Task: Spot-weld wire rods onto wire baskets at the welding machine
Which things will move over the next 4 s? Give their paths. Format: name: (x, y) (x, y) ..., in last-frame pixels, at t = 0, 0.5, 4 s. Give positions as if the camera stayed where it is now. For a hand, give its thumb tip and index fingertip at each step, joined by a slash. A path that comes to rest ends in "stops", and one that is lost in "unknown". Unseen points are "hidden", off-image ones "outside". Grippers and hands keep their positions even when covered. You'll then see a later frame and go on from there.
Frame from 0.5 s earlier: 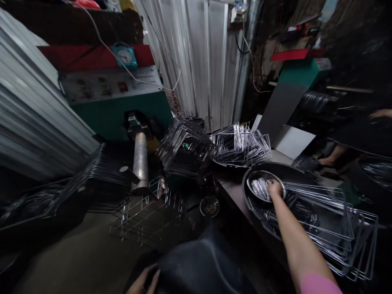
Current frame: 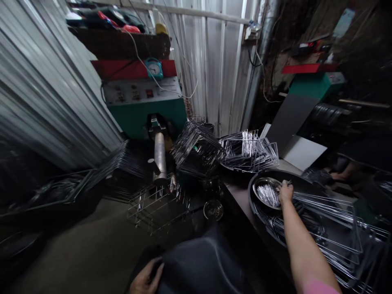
wire basket: (156, 207) (156, 207) (161, 224)
small bunch of short wire rods: (282, 186) (279, 184) (222, 255)
left hand: (163, 267)/(163, 260) (164, 265)/(165, 258) (146, 240)/(152, 214)
right hand: (283, 178)/(281, 181) (277, 176)/(277, 177) (220, 260)/(214, 256)

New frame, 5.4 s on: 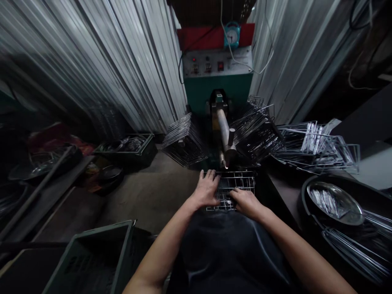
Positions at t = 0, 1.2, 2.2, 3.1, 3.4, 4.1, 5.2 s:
wire basket: (228, 192) (226, 186) (224, 180) (227, 187) (227, 189) (228, 185) (112, 293)
left hand: (219, 201)/(220, 176) (219, 190)/(219, 166) (219, 172)/(219, 155) (218, 190)/(219, 167) (218, 191)/(220, 167) (221, 154)/(217, 155) outside
right hand: (239, 201)/(229, 198) (234, 187)/(227, 184) (237, 169)/(233, 166) (243, 191)/(234, 186) (241, 183)/(235, 179) (235, 156)/(235, 157) (199, 183)/(202, 182)

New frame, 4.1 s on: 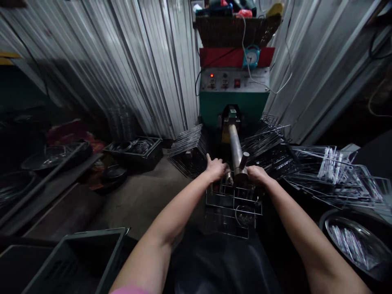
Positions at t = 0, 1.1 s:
wire basket: (233, 207) outside
left hand: (229, 171)/(224, 171) outside
right hand: (243, 174)/(243, 175) (202, 203)/(206, 201)

